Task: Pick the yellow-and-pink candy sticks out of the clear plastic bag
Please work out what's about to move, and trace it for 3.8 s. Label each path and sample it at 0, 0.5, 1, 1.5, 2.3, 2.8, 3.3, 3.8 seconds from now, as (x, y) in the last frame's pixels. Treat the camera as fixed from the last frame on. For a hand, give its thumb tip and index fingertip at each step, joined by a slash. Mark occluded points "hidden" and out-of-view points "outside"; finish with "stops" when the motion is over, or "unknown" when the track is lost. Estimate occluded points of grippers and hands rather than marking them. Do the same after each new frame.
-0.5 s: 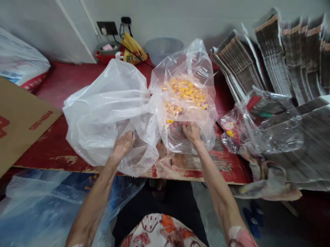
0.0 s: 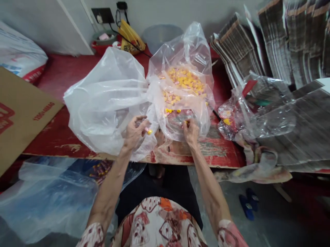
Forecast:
yellow-and-pink candy stick: (147, 132) (165, 141) hidden hidden hidden hidden hidden hidden
yellow-and-pink candy stick: hidden hidden hidden hidden hidden (167, 139) (159, 146) hidden
left hand: (149, 119)/(144, 117) (168, 132)/(162, 131) (163, 143)/(161, 143) (169, 145)/(168, 145) (105, 166)/(107, 165) (123, 113)/(124, 110) (156, 140)/(154, 138) (171, 149)/(174, 150)
right hand: (185, 118)/(185, 122) (184, 131)/(182, 137) (188, 143)/(182, 144) (190, 142)/(186, 138) (179, 113)/(178, 110) (166, 136)/(166, 136) (162, 142)/(164, 145) (188, 137)/(184, 134)

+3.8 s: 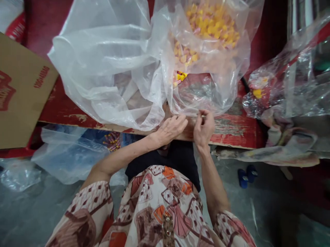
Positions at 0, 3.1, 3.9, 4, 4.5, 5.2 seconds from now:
yellow-and-pink candy stick: hidden hidden (198, 132) (193, 132) (176, 125) hidden
right hand: (199, 113)/(195, 108) (199, 91)/(190, 102) unknown

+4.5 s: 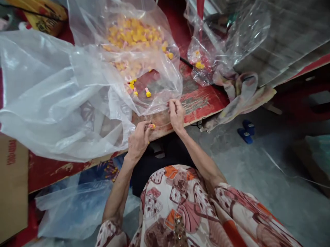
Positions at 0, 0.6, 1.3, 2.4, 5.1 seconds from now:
left hand: (150, 126)/(150, 123) (150, 122)/(148, 121) (152, 125)/(150, 124) (90, 122)/(90, 118) unknown
right hand: (169, 99)/(166, 104) (166, 103)/(163, 108) (167, 104)/(164, 108) (165, 103)/(165, 104) (165, 108)/(165, 102)

